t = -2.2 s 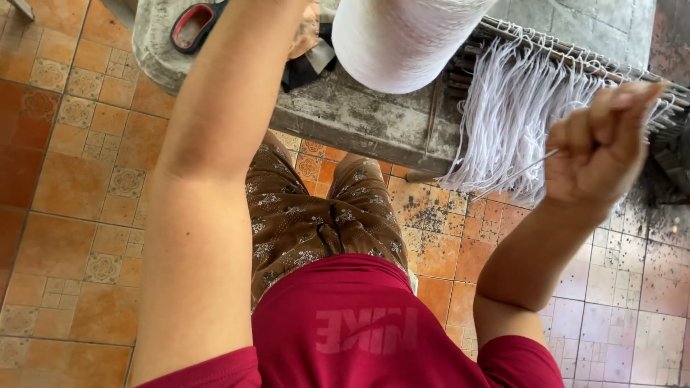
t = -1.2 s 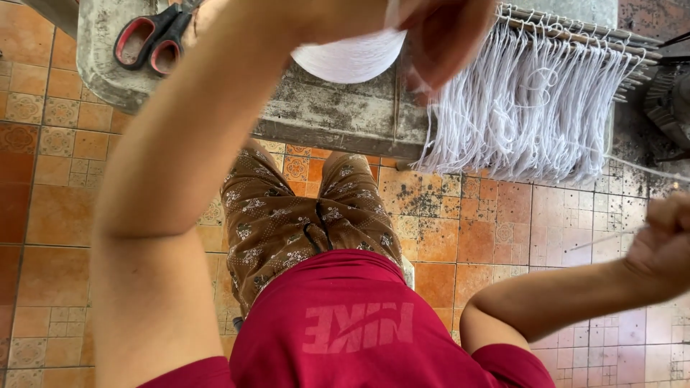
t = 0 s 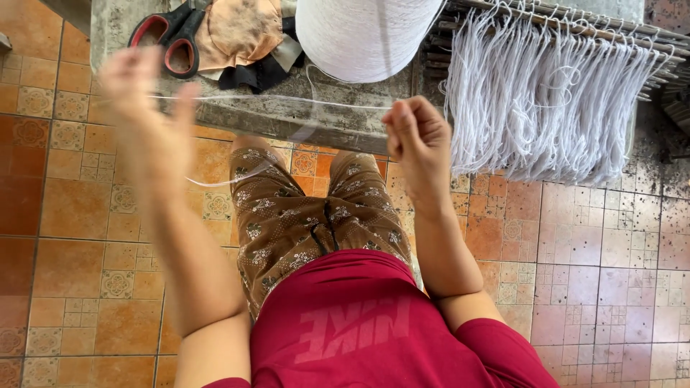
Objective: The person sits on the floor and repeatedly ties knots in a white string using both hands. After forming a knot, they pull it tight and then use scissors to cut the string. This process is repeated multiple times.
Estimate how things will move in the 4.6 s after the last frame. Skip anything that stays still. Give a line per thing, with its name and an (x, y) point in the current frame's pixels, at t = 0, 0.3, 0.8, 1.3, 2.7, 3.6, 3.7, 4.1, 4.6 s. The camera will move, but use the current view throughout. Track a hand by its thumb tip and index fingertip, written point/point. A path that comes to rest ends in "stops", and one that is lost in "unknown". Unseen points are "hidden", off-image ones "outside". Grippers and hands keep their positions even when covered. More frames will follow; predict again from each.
thin wooden stick: (392, 92) (360, 94) (360, 104) (357, 101) (354, 108) (377, 107) (376, 108) (369, 103) (370, 105)
white string: (291, 100) (364, 116) (367, 128) (370, 117) (366, 128) (384, 122) (384, 126) (381, 127) (380, 121)
left hand: (212, 80)/(194, 57) (381, 128)/(382, 98) (375, 123)/(381, 119) (369, 118)/(368, 116) (368, 119)/(371, 116) (387, 110)/(389, 109) (387, 114)/(388, 111) (386, 119)/(388, 116) (378, 116)/(380, 113)
right hand: (399, 107)/(387, 125) (377, 117)/(369, 131) (376, 133)/(373, 145) (366, 133)/(368, 134) (373, 139)/(363, 144) (392, 131)/(381, 138) (391, 133)/(376, 141) (385, 138)/(377, 149) (384, 130)/(380, 135)

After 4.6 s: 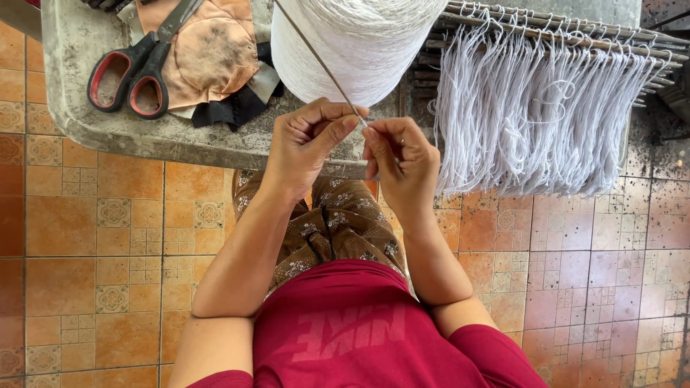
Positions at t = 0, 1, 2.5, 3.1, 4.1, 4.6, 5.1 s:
thin wooden stick: (351, 106) (341, 109) (353, 108) (350, 112) (345, 117) stops
white string: (363, 123) (346, 123) (361, 115) (356, 142) (358, 137) (360, 135) (359, 131)
right hand: (369, 132)/(364, 137) (369, 140)/(354, 149) (367, 126)/(364, 122) (366, 132)/(356, 133) (360, 140)/(353, 147) stops

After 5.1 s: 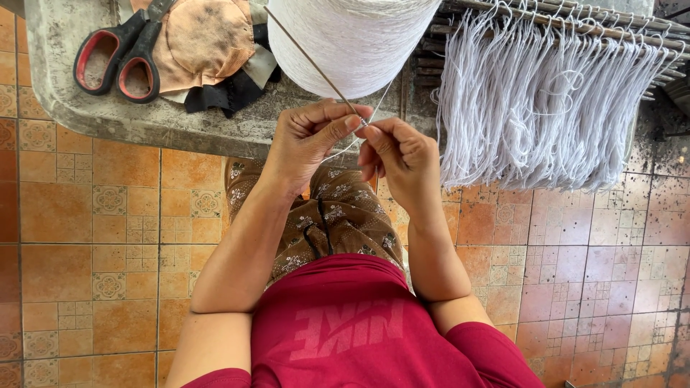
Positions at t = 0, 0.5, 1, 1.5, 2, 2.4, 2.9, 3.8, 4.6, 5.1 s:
thin wooden stick: (351, 109) (351, 106) (362, 119) (360, 118) (358, 118) (366, 117) (364, 119) (359, 123) (365, 128) (361, 130)
white string: (363, 124) (360, 126) (364, 123) (371, 111) (368, 122) (370, 124) (366, 123) (362, 120) stops
left hand: (367, 114)/(371, 105) (367, 116)/(361, 111) (367, 111)/(367, 106) (366, 117)/(362, 113) (370, 116)/(362, 113) (365, 117)/(367, 108) (365, 118)/(366, 108) (360, 118)/(357, 109) (358, 119)/(361, 108) (359, 116)/(355, 112)
right hand: (368, 129)/(358, 142) (360, 132)/(354, 129) (367, 128)/(362, 133) (364, 130)/(362, 128) (364, 134)/(362, 132) (379, 132)/(367, 142) (375, 127)/(364, 138) (357, 132)/(360, 124) (370, 131)/(359, 136) (360, 132)/(355, 134)

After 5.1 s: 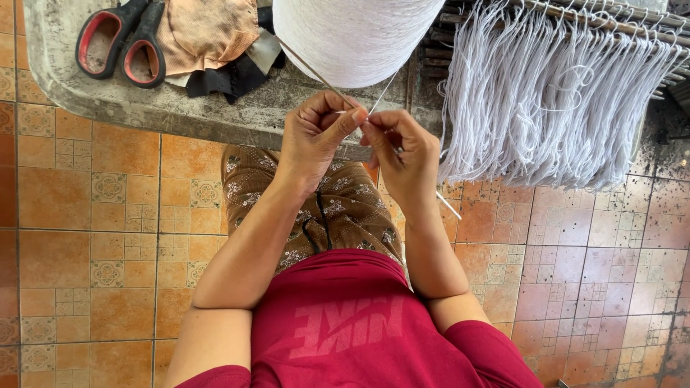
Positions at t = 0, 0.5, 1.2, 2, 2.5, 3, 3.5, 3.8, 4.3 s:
thin wooden stick: (370, 125) (375, 124) (376, 126) (376, 128) (384, 128) (386, 129) (399, 124) (386, 129) (383, 128)
left hand: (369, 110)/(364, 106) (368, 109)/(369, 99) (370, 112)/(364, 105) (371, 108)/(365, 103) (373, 105)/(368, 99) (371, 103)/(367, 95) (374, 105)/(374, 92) (370, 100)/(373, 91) (368, 107)/(362, 102)
right hand: (368, 126)/(363, 129) (378, 125)/(364, 129) (369, 128)/(364, 126) (366, 126)/(368, 120) (377, 119)/(368, 122) (377, 116)/(367, 123) (380, 111)/(383, 114) (374, 118)/(372, 128) (365, 121)/(370, 113)

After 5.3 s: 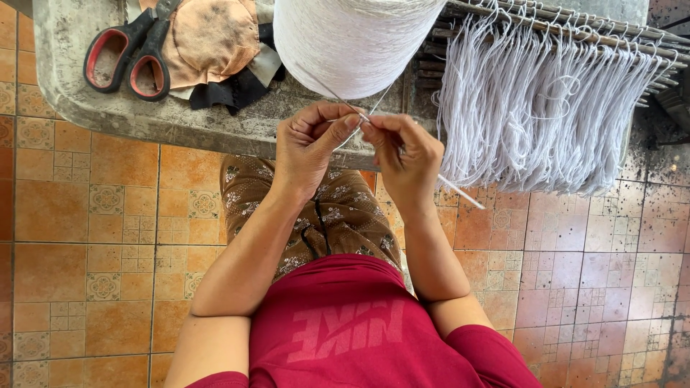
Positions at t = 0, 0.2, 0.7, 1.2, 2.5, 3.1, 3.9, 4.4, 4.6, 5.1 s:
thin wooden stick: (389, 136) (381, 139) (375, 140) (385, 131) (396, 135) (392, 131) (390, 128) (401, 140) (411, 147) (394, 151)
left hand: (362, 116)/(360, 110) (364, 115)/(364, 106) (348, 111)/(345, 106) (359, 106)/(358, 102) (351, 101)/(347, 99) (349, 98)/(348, 90) (365, 92)/(365, 87) (364, 97)/(359, 100) (370, 102)/(364, 106) (368, 116)/(369, 110)
right hand: (367, 126)/(366, 128) (368, 125)/(363, 133) (357, 122)/(354, 125) (363, 117)/(363, 117) (363, 111)/(362, 112) (364, 111)/(360, 115) (375, 104)/(365, 114) (366, 111)/(368, 103) (376, 114)/(375, 117) (377, 126)/(365, 139)

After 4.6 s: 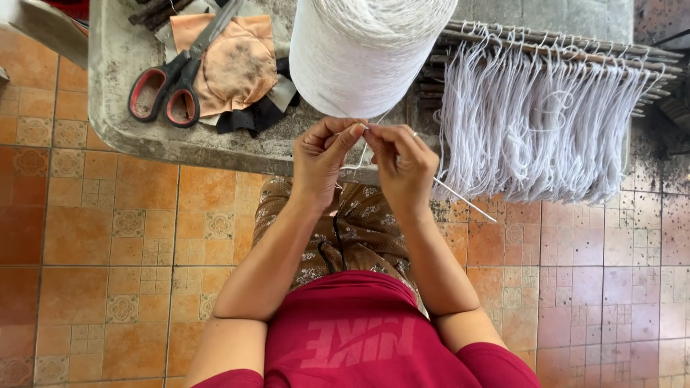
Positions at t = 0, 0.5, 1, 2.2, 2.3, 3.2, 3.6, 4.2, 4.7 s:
thin wooden stick: (405, 162) (389, 165) (390, 159) (402, 175) (398, 179) (392, 172) (398, 162) (386, 170) (390, 168)
left hand: (363, 121)/(358, 125) (362, 134)/(363, 129) (357, 128)/(357, 124) (367, 130)/(362, 129) (362, 130)/(355, 132) (345, 133)/(355, 127) stops
right hand: (371, 132)/(370, 135) (371, 143)/(361, 155) (365, 142)/(361, 145) (371, 154)/(362, 156) (366, 156)/(358, 157) (368, 140)/(362, 149) (364, 133)/(361, 131) (358, 145)/(352, 150) (363, 143)/(359, 151)

